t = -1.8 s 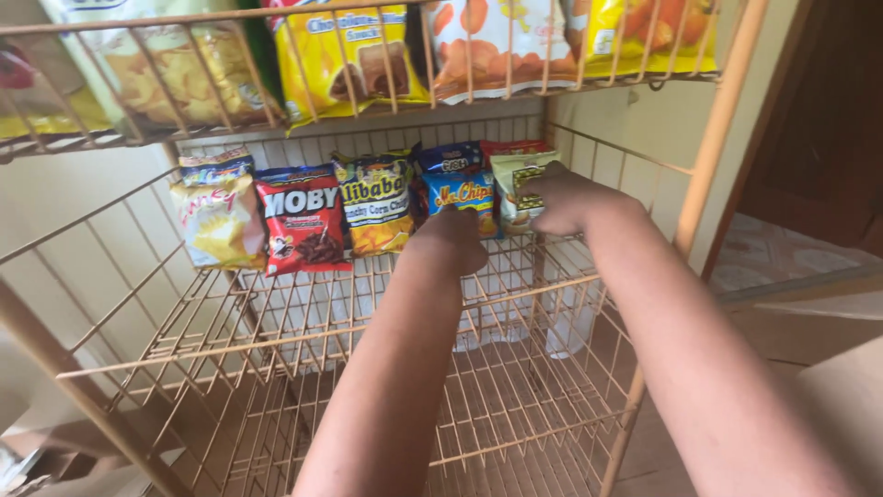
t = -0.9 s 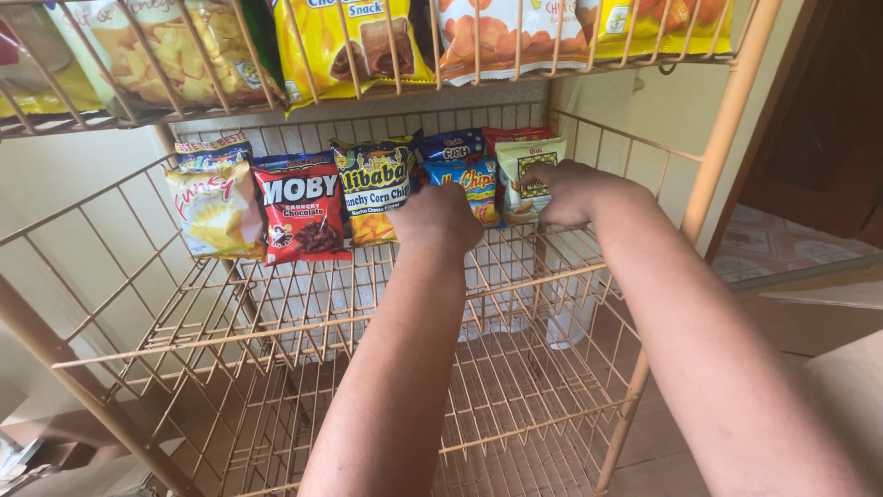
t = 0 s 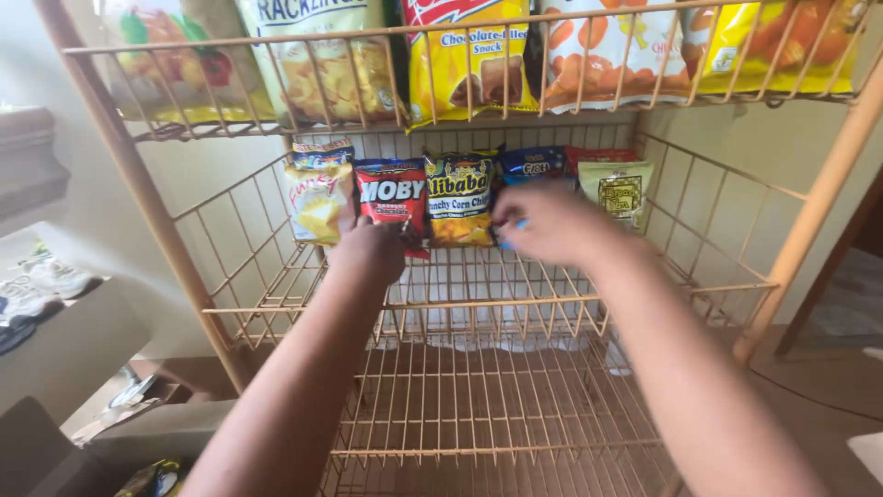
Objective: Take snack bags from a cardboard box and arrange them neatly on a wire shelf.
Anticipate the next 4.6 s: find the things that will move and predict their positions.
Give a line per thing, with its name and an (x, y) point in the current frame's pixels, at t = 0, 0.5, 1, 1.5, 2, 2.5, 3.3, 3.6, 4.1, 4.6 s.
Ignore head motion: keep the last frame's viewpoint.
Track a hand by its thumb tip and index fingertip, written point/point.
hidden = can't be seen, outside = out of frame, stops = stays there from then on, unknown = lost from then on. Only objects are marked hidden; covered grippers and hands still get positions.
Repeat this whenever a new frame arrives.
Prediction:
left hand: (391, 247)/(387, 234) (408, 269)/(406, 239) (409, 260)/(410, 226) (410, 255)/(407, 231) (408, 259)/(407, 237) (418, 246)/(412, 236) outside outside outside outside
right hand: (504, 234)/(502, 221) (478, 291)/(456, 226) (470, 282)/(454, 216) (473, 285)/(453, 221) (470, 295)/(455, 226) (469, 295)/(463, 234) (152, 421)/(162, 419) outside outside/(107, 481) outside/(68, 492)

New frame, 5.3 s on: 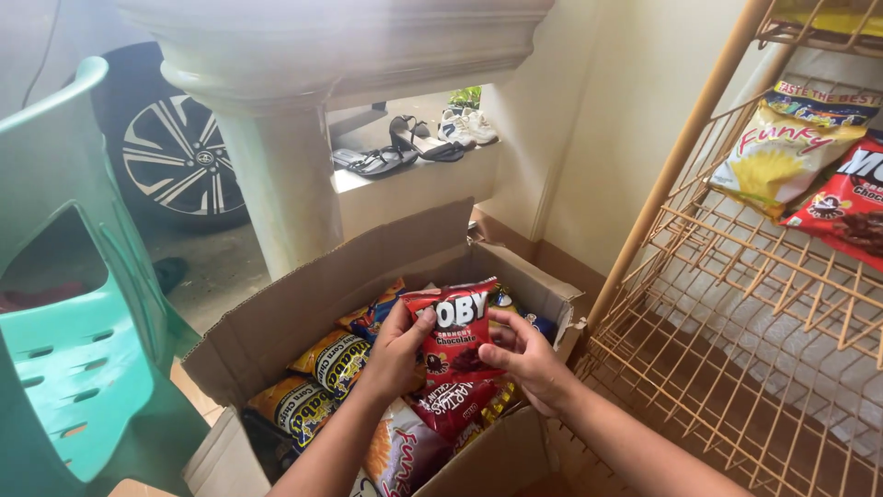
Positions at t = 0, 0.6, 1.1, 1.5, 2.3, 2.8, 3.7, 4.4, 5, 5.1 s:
red Moby chocolate snack bag: (453, 331) (467, 334) (471, 335) (485, 330) (800, 153) (773, 157) (763, 157) (754, 162) (762, 159) (762, 158)
left hand: (429, 310)/(437, 294) (440, 305)/(451, 306) (440, 300)/(419, 290) (474, 331)/(460, 310) (724, 185)/(712, 120) (769, 210)/(739, 180) (716, 222)/(711, 202) (709, 228)/(715, 190) (723, 187)/(702, 168) (721, 176)/(697, 152)
right hand: (482, 347)/(477, 315) (490, 337)/(471, 332) (495, 341)/(475, 338) (507, 341)/(496, 327) (815, 176)/outside (775, 191)/(826, 142) (712, 225)/(713, 192) (704, 216)/(708, 197) (708, 236)/(722, 187) (704, 230)/(724, 179)

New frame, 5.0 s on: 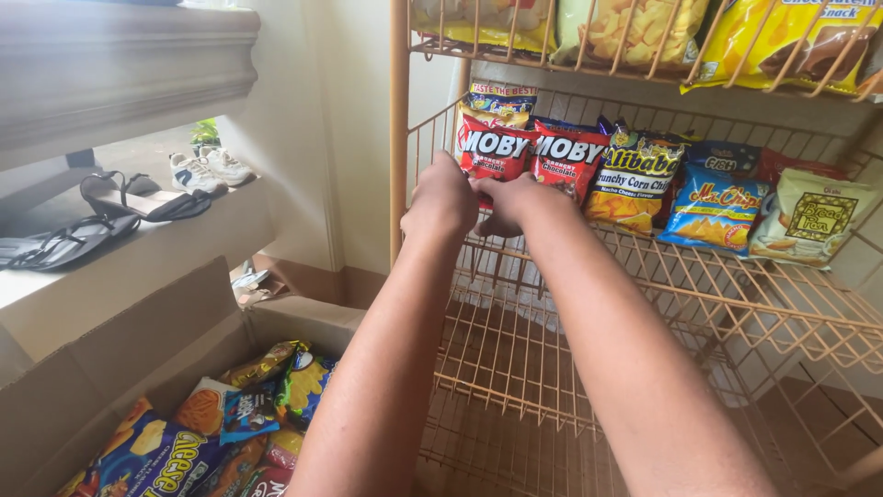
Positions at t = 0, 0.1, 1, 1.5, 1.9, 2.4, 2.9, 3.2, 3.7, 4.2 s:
purple-blue Cheese Ring snack bag: (155, 453) (155, 453) (155, 453) (155, 453) (155, 453) (155, 453) (155, 453) (155, 453) (176, 455) (164, 411)
left hand: (471, 190)/(448, 174) (467, 179)/(440, 159) (468, 199)/(465, 162) (471, 208)/(467, 177) (479, 206)/(466, 176) (490, 194)/(475, 174) (374, 263)/(377, 240) (135, 487)/(116, 447) (141, 485)/(93, 457) (157, 481)/(81, 434)
right hand: (477, 239)/(473, 187) (472, 234)/(473, 179) (478, 234)/(468, 187) (482, 213)/(473, 184) (477, 210)/(485, 184) (495, 219)/(486, 189) (455, 178)/(467, 180) (255, 379)/(268, 364) (191, 481)/(210, 413) (208, 415)/(165, 385)

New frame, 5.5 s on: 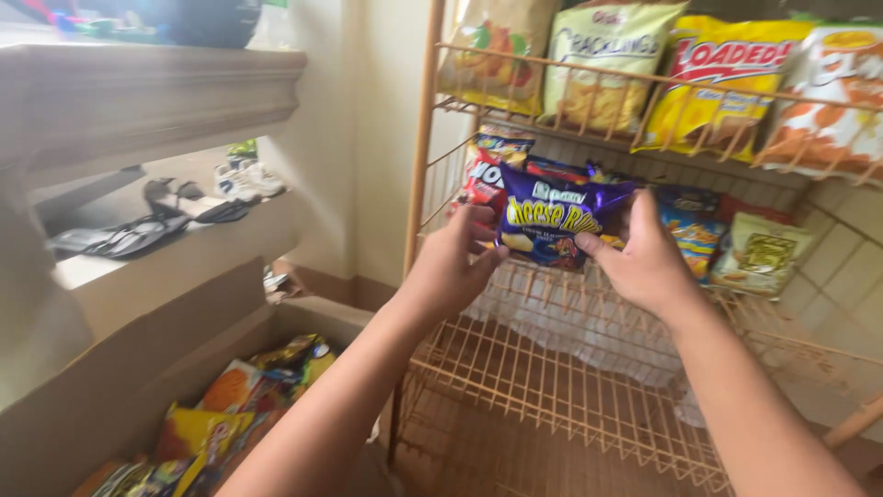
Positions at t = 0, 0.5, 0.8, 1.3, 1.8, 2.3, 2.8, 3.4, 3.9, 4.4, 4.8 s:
purple-blue Cheese Ring snack bag: (555, 218) (557, 205) (550, 205) (551, 199) (547, 200) (546, 204) (550, 198) (550, 200) (553, 198) (528, 261) (528, 261)
left hand: (506, 252)/(490, 216) (520, 240)/(528, 205) (509, 253)/(527, 203) (511, 250)/(503, 210) (508, 260)/(510, 236) (511, 243)/(503, 226) (513, 236)/(509, 220) (510, 243)/(511, 217) (525, 239)/(523, 214) (394, 279)/(401, 270) (180, 434)/(181, 408)
right hand: (579, 236)/(605, 191) (570, 219)/(579, 194) (570, 219)/(592, 204) (546, 252)/(530, 225) (544, 258)/(529, 225) (555, 247)/(547, 237) (554, 246)/(544, 206) (557, 246)/(542, 207) (558, 240)/(542, 206) (492, 232)/(483, 230) (318, 402)/(303, 393)

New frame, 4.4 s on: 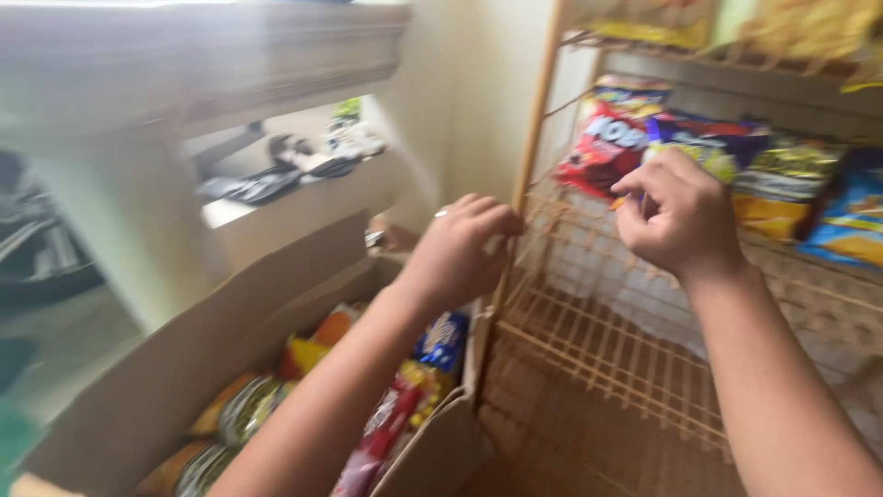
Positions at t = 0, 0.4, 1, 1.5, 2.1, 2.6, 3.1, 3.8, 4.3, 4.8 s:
purple-blue Cheese Ring snack bag: (706, 155) (706, 155) (706, 155) (706, 155) (706, 155) (735, 195) (751, 217) (744, 200) (736, 161) (765, 161)
blue Fish Crackers bag: (441, 341) (441, 341) (428, 343) (416, 339) (413, 348) (666, 267) outside (802, 206) (807, 208) (844, 202)
left hand: (506, 240)/(517, 231) (289, 370)/(290, 346) (335, 402)/(310, 361) (375, 397)/(373, 372) (414, 387)/(402, 348) (635, 336)/(621, 271) (687, 250)/(695, 224) (690, 214)/(725, 165) (708, 133)/(729, 105) (727, 204)/(767, 134)
right hand: (630, 193)/(620, 189) (412, 360)/(398, 349) (447, 357)/(445, 328) (439, 347)/(433, 329) (451, 358)/(417, 366) (685, 276)/(729, 195) outside (823, 206)/(856, 182) (826, 209)/(835, 210) (854, 223)/outside

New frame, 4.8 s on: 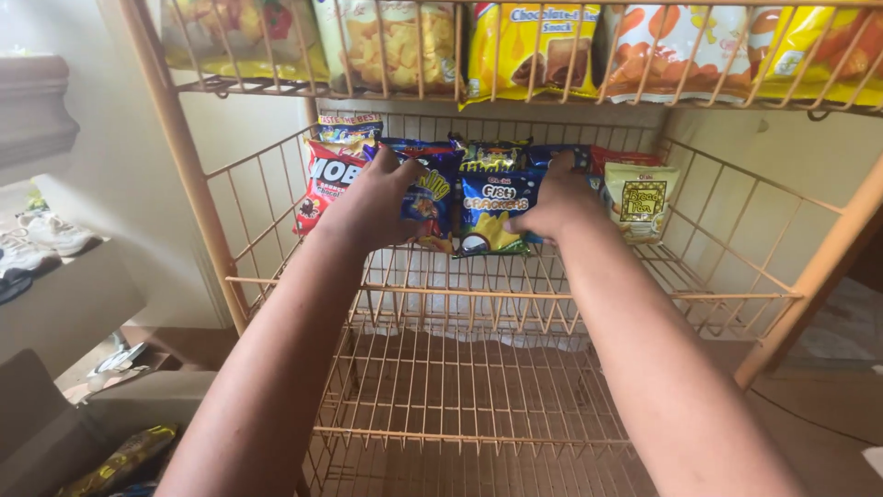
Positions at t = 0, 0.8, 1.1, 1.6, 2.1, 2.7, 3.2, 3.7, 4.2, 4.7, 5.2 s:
purple-blue Cheese Ring snack bag: (421, 193) (417, 194) (421, 196) (424, 198) (423, 198) (427, 195) (373, 219) stops
blue Fish Crackers bag: (497, 210) (495, 209) (495, 210) (501, 210) (501, 209) (497, 203) (462, 191) hidden hidden hidden hidden
left hand: (418, 234)/(423, 167) (425, 214)/(420, 164) (417, 240)/(429, 169) (418, 246)/(440, 176) (433, 251)/(431, 170) (432, 210)/(429, 164) (242, 412)/(260, 366) outside outside outside outside
right hand: (509, 225)/(562, 173) (492, 252)/(510, 242) (495, 242)/(509, 233) (497, 262)/(508, 234) (507, 241)/(526, 243) (467, 248)/(486, 247) (402, 234)/(430, 243) outside outside outside outside

